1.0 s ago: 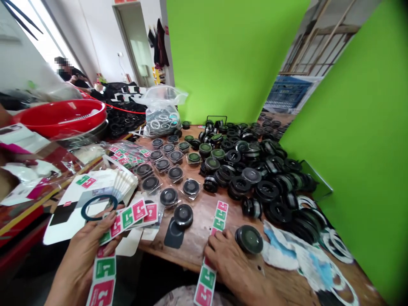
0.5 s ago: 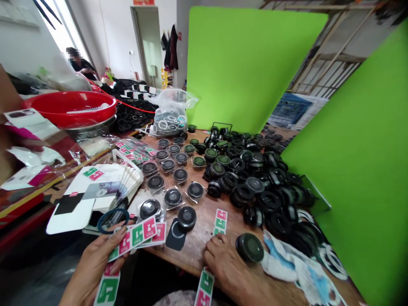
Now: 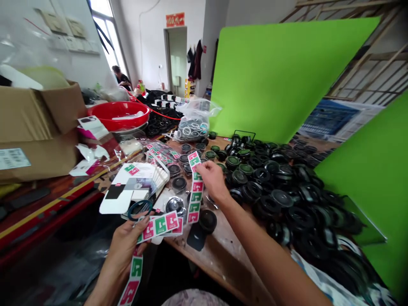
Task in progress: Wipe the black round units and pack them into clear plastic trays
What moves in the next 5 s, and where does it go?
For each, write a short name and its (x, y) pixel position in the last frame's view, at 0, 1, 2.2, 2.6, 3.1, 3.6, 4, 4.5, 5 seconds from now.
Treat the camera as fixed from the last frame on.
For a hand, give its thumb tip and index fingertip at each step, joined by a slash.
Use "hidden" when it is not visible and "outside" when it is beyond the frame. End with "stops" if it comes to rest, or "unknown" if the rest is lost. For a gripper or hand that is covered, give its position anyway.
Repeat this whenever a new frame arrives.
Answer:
long folded pink and green sticker strip: (150, 229) (163, 227) (221, 244) (219, 267) (233, 280) (224, 274) (220, 275) (219, 270) (209, 256)
shiny teal ring: (140, 209) (232, 237) hidden (234, 236) stops
left hand: (153, 216)/(152, 213) (170, 214)/(168, 212) (219, 246)/(210, 253) (218, 225)/(225, 256) (247, 303)/(252, 300) (238, 285)/(239, 288) (232, 292)/(237, 294) (228, 274)/(220, 293) (225, 260)/(220, 267)
right hand: (199, 166)/(201, 171) (234, 222)/(229, 218) (240, 231)/(236, 238) (233, 255)/(229, 258) (226, 228)/(222, 231) (225, 239)/(222, 229) (230, 259)/(227, 220) (230, 272)/(236, 272) (236, 240)/(231, 231)

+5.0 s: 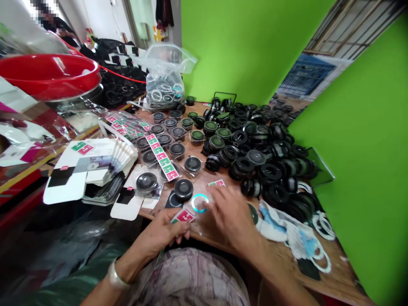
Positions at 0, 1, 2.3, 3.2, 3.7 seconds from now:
long folded pink and green sticker strip: (180, 221) (180, 228) (199, 218) (196, 210) (210, 206)
short pink and green sticker piece: hidden (206, 217) (216, 183) stops
left hand: (196, 221)/(193, 227) (188, 224)/(185, 237) (193, 216)/(190, 232) (188, 218)/(190, 211) (197, 217)/(204, 198)
right hand: (208, 201)/(204, 194) (212, 203)/(215, 215) (207, 206)/(211, 219) (198, 214)/(196, 204) (208, 226)/(205, 225)

